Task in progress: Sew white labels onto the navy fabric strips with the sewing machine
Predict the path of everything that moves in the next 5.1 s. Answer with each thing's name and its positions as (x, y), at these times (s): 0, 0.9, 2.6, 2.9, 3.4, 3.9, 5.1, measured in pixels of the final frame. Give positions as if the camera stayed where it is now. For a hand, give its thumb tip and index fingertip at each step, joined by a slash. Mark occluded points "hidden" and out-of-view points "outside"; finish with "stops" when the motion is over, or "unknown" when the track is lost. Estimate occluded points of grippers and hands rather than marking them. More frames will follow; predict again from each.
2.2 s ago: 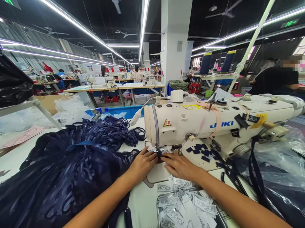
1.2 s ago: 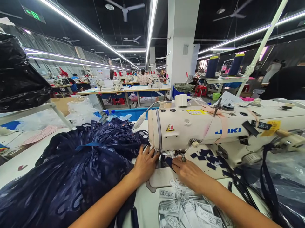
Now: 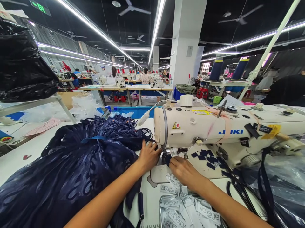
navy fabric piece with straps: (140, 146) (147, 142) hidden hidden hidden hidden hidden
navy fabric piece with straps: hidden hidden (153, 224) (157, 193) (150, 187) (144, 202) (167, 168)
white printed label: hidden hidden (189, 177) (190, 171) (194, 177) (155, 190) hidden
navy fabric scrap: (166, 159) (174, 158) stops
left hand: (159, 154)/(160, 152) (147, 155)/(145, 159) (153, 225)/(149, 225) (168, 192)/(160, 198) (159, 184)/(157, 184) (160, 184)/(157, 193) (168, 169)/(165, 174)
right hand: (178, 170)/(172, 171) (183, 161)/(176, 159) (189, 173)/(186, 173) (193, 166)/(194, 166) (203, 173)/(203, 173) (159, 180)/(164, 181) unknown

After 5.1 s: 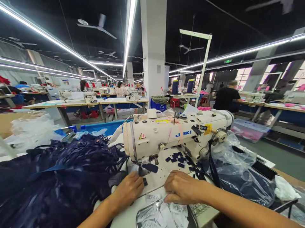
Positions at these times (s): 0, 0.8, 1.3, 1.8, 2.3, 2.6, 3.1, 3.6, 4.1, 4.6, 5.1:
navy fabric piece with straps: (142, 181) (142, 185) (136, 186) (137, 187) (139, 186) (139, 187) (139, 189) (141, 175) (142, 174) (142, 172) (142, 171)
small navy fabric tab: hidden hidden (160, 183) (148, 184) (145, 185) (145, 186) (142, 188) (143, 174) (143, 173) (143, 172) (143, 170)
left hand: (142, 183)/(141, 189) (139, 189)/(139, 195) (135, 190)/(134, 196) (134, 189)/(136, 193) (138, 188)/(139, 190) (138, 189)/(139, 193) (137, 191)/(135, 196) (144, 189)/(144, 190) (143, 187)/(145, 191) (143, 186)/(146, 187) (144, 180)/(146, 181)

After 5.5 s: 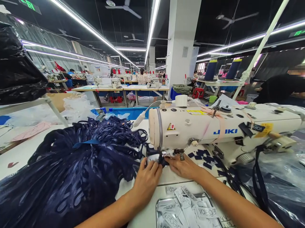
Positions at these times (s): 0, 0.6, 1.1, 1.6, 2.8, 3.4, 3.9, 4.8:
navy fabric piece with straps: (161, 161) (156, 161) (156, 157) (157, 158) (148, 152) (142, 146) (141, 144) (144, 149)
left hand: (156, 167)/(161, 166) (155, 165)/(158, 165) (158, 167)/(160, 168) (154, 170)/(161, 166) (151, 160)/(152, 158) (153, 159)/(156, 156) (154, 157)/(157, 155) (146, 210)/(141, 208)
right hand: (171, 163)/(165, 161) (168, 167)/(161, 165) (169, 168)/(163, 167) (169, 167)/(163, 165) (167, 166)/(167, 158) (179, 168)/(173, 172) (175, 170)/(170, 172) (180, 160)/(174, 162)

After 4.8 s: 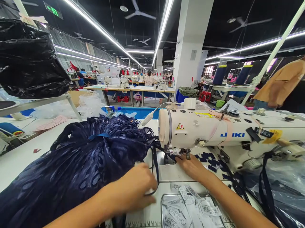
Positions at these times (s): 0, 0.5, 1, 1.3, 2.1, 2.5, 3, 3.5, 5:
navy fabric piece with straps: hidden hidden (155, 172) (157, 162) (166, 166) (168, 167) (160, 179) (161, 177) (146, 159)
white printed label: hidden hidden hidden hidden (208, 165) (170, 181) (165, 176) (167, 169) (162, 157)
left hand: (153, 200)/(149, 198) outside (149, 169)/(150, 173) (156, 163)/(154, 165) (173, 164)/(168, 167) (175, 171)/(167, 173) (172, 173)/(165, 176) (173, 173)/(167, 173) (167, 172)/(165, 174)
right hand: (185, 160)/(179, 161) (174, 170)/(173, 174) (130, 143)/(133, 145) (170, 170)/(165, 163) (212, 162)/(212, 164) (179, 177)/(180, 177) (171, 168)/(173, 168) (172, 168)/(171, 161) (192, 141)/(192, 138)

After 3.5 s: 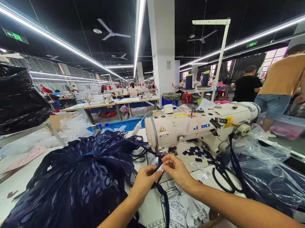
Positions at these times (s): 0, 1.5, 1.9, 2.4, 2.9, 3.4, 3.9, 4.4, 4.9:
navy fabric piece with straps: (156, 177) (142, 168) (143, 171) (141, 172) (162, 170) (164, 173) (162, 174) (161, 162) (161, 161)
white printed label: (161, 169) (157, 162) hidden hidden hidden hidden hidden (156, 161) (156, 160)
small navy fabric tab: hidden hidden (182, 159) (173, 172) (168, 171) (168, 172) (164, 175) (162, 162) (162, 160)
left hand: (165, 170)/(162, 173) (164, 174)/(162, 177) (165, 177)/(163, 179) (164, 174)/(162, 178) (164, 172)/(163, 176) (162, 173)/(162, 178) (160, 176)/(158, 180) (163, 174)/(165, 175) (163, 173)/(165, 174)
right hand: (164, 167)/(163, 162) (181, 141)/(180, 138) (186, 158)/(185, 162) (175, 167)/(175, 173) (170, 168)/(171, 172) (169, 168)/(168, 173) (174, 175)/(169, 176) (176, 166)/(164, 163) (175, 167)/(164, 163)

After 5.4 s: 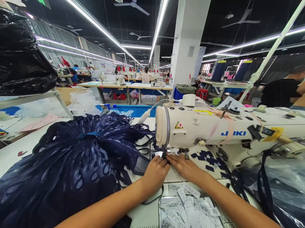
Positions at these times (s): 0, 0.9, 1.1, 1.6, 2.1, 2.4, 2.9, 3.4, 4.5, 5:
navy fabric piece with straps: (164, 156) (157, 156) (160, 155) (161, 156) (161, 155) (161, 154) (154, 149) (146, 143) stops
left hand: (165, 167)/(166, 170) (148, 159)/(156, 154) (159, 163)/(161, 161) (159, 165)/(164, 165) (154, 167)/(163, 164) (153, 165)/(163, 162) (158, 163)/(162, 157) (157, 157)/(159, 154) (159, 153)/(159, 152) (157, 159)/(158, 155)
right hand: (179, 164)/(167, 157) (170, 167)/(165, 163) (171, 165)/(165, 163) (172, 166)/(166, 165) (173, 165)/(166, 163) (170, 166)/(165, 162) (171, 161)/(167, 155) (182, 169)/(175, 166) (174, 168)/(170, 169) (181, 159)/(174, 162)

